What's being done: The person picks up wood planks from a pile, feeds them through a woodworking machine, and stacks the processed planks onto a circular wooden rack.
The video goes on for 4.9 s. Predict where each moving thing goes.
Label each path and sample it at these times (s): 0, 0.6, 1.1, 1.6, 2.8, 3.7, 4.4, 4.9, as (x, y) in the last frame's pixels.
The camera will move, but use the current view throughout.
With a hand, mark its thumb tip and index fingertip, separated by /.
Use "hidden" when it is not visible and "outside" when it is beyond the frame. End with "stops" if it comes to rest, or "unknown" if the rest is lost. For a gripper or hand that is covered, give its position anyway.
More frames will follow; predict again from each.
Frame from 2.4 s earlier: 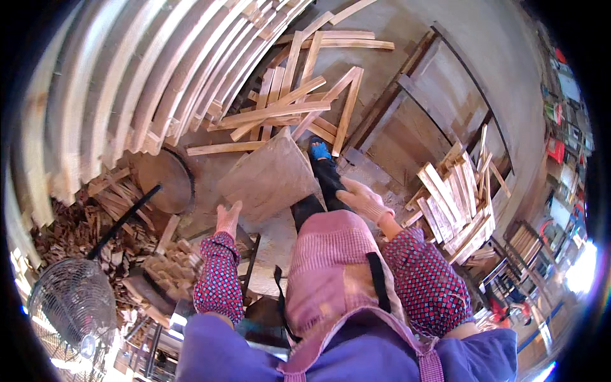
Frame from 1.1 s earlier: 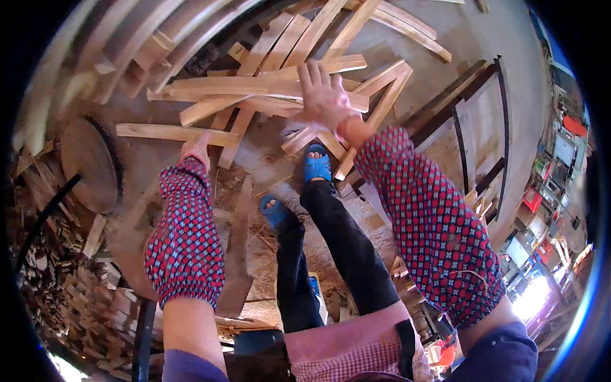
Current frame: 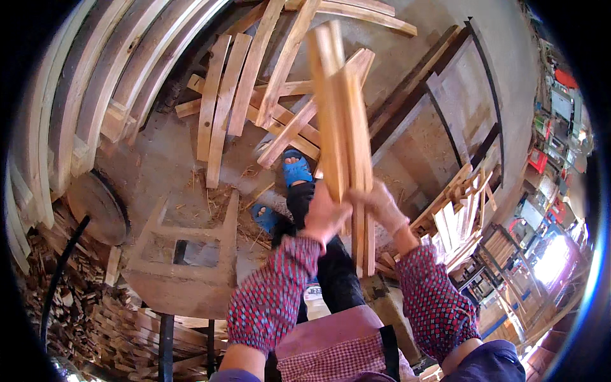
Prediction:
bundle of wooden planks: (342, 134) (298, 101) (296, 103) (297, 121) (295, 114) (498, 132) (523, 165) (525, 352)
left hand: (348, 203)/(335, 180) (226, 94)/(200, 82) (279, 80)/(259, 69) (275, 94)/(282, 97) (282, 96)/(282, 95) (531, 220)/(521, 153) (375, 310)/(354, 254) (520, 369)/(530, 329)
right hand: (350, 189)/(345, 183) (330, 112)/(355, 113) (323, 85)/(311, 90) (327, 121)/(311, 121) (350, 116)/(330, 99) (520, 173)/(501, 144) (500, 278)/(475, 255) outside/(528, 362)

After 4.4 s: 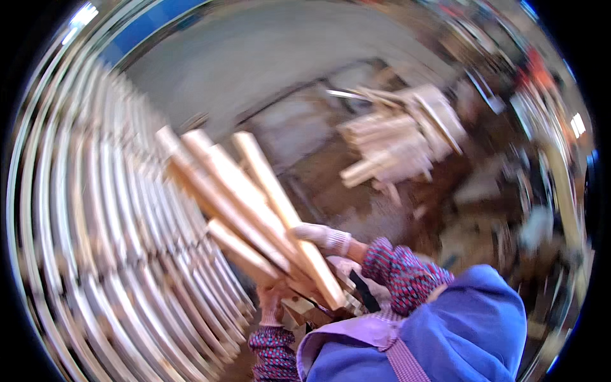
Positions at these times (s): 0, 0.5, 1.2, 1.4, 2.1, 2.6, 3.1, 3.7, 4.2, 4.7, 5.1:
bundle of wooden planks: (253, 220) (435, 137) (508, 242) (507, 240) (505, 254) (502, 259) (490, 254) (491, 254) (497, 251) stops
wooden plank: hidden hidden hidden hidden (522, 255) (520, 276) (507, 291) (517, 270) (540, 260) hidden hidden
wooden plank: hidden hidden hidden hidden hidden hidden hidden hidden hidden (526, 261) (513, 282)
left hand: (284, 282)/(274, 277) (402, 186)/(376, 160) (499, 243)/(492, 244) (493, 249)/(488, 247) (498, 253)/(487, 254) (504, 246)/(490, 251) (499, 242)/(486, 248) (493, 255)/(482, 253) (498, 254)/(489, 256) stops
right hand: (294, 231)/(286, 240) (497, 148)/(454, 124) (528, 256)/(518, 249) (521, 263)/(511, 255) (528, 267)/(519, 259) (516, 285)/(516, 279) (481, 321)/(492, 317) (513, 277)/(518, 267) (537, 266)/(535, 262) (510, 286)/(511, 288) (500, 298)/(504, 296)

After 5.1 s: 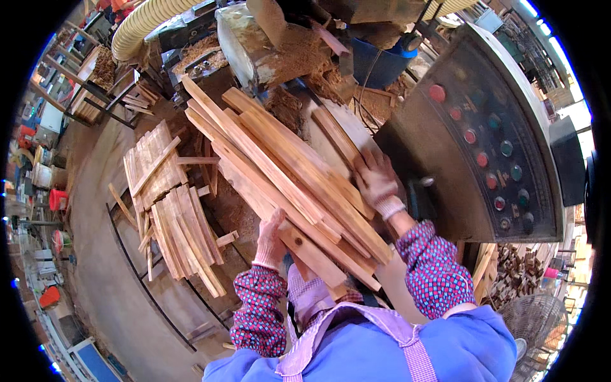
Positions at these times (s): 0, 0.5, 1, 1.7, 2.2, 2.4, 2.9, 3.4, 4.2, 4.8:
bundle of wooden planks: (286, 186) (278, 191) (282, 185) (281, 193) (284, 195) (281, 196) (279, 193) (279, 199) (280, 197) (283, 194)
wooden plank: (339, 140) (325, 116) (325, 116) hidden hidden hidden hidden hidden hidden hidden
wooden plank: hidden (289, 147) (345, 146) (317, 108) hidden hidden hidden hidden hidden hidden
wooden plank: hidden hidden (301, 154) (297, 155) (303, 156) (337, 173) (345, 175) (335, 142) (307, 96) hidden
wooden plank: hidden hidden hidden hidden hidden hidden (245, 149) (264, 149) (308, 147) (311, 96)
left hand: (279, 210)/(286, 205) (276, 211)/(283, 206) (276, 212)/(283, 206) (271, 206)/(279, 201) (271, 206)/(279, 201) (273, 207)/(281, 201) (271, 210)/(279, 204) (280, 227)/(281, 221) (275, 209)/(281, 206) (283, 211)/(290, 209)
right hand: (357, 172)/(358, 159) (312, 194)/(322, 162) (361, 184)/(365, 167) (357, 191)/(357, 181) (326, 186)/(327, 167) (375, 211)/(372, 188) (377, 226)/(373, 212) (362, 197)/(360, 178) (357, 202)/(355, 183) (319, 120)/(319, 109)

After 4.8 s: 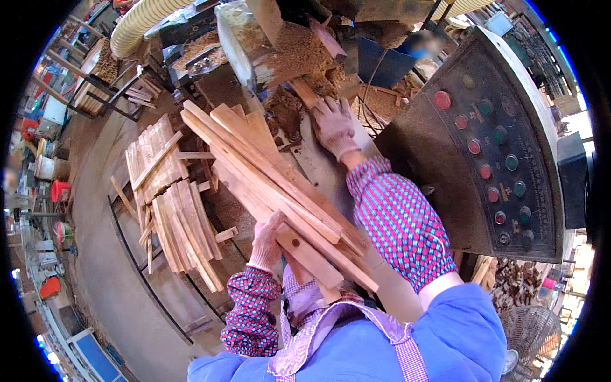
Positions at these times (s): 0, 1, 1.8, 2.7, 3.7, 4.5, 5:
bundle of wooden planks: (277, 196) (277, 199) (277, 205) (283, 216) (278, 215) (283, 204) (277, 188)
wooden plank: hidden hidden (366, 200) (306, 97) hidden hidden hidden
wooden plank: hidden hidden (259, 176) (285, 189) (317, 124) hidden hidden
wooden plank: hidden hidden hidden (297, 225) (299, 215) (318, 111) (311, 104)
wooden plank with a dark knot: hidden hidden (278, 229) (281, 230) (276, 227) (286, 222) (283, 212)
left hand: (277, 213)/(284, 211) (285, 210)/(289, 207) (270, 205)/(278, 201) (277, 206)/(282, 206) (277, 203)/(280, 207) (287, 206)/(288, 207) (260, 197)/(285, 193)
right hand: (315, 120)/(315, 109) (324, 116)/(320, 100) (385, 268)/(390, 249) (324, 223)/(323, 211) (319, 235)/(325, 204) (329, 142)/(327, 124) (311, 265)/(310, 232)

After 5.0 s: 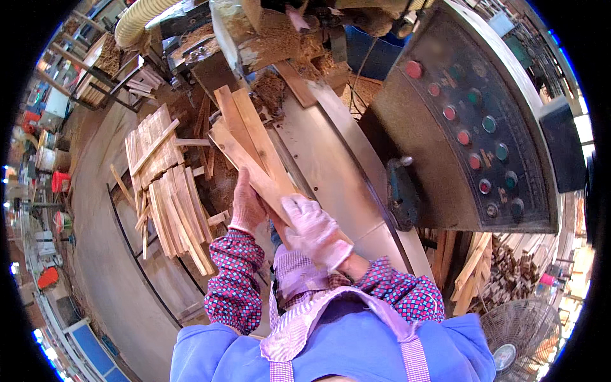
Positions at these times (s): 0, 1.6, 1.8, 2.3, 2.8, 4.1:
bundle of wooden planks: (263, 162) (250, 177) (262, 178) (260, 189) (268, 195) hidden
wooden plank with a dark knot: (265, 183) (313, 103) (313, 103) (313, 103) (313, 103) hidden
wooden plank: (265, 148) (261, 169) (298, 177) (360, 213) (356, 206) (283, 71)
wooden plank: hidden (245, 171) (259, 171) (259, 184) (266, 190) (322, 172)
left hand: (245, 170)/(270, 169) (273, 186)/(263, 178) (277, 187)/(275, 182) (269, 200)/(266, 189) (273, 206)/(271, 194) (294, 183)/(288, 179)
right hand: (290, 236)/(289, 201) (288, 213)/(291, 179) (318, 230)/(326, 199) (377, 285)/(387, 261) (367, 265)/(377, 239) (345, 247)/(358, 220)

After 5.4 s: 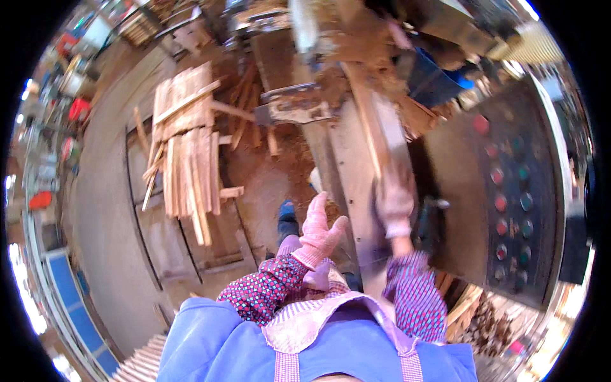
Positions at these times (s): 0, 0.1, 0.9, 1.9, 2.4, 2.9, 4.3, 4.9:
wooden plank: (369, 124) (374, 108) hidden hidden hidden hidden hidden hidden
left hand: (345, 220)/(324, 193) (337, 219)/(315, 195) (211, 348)/(202, 353) unknown
right hand: (380, 183)/(387, 165) (377, 148)/(382, 132) (245, 266)/(239, 261) (244, 282)/(236, 276) (248, 324)/(246, 320) (248, 349)/(247, 347) unknown

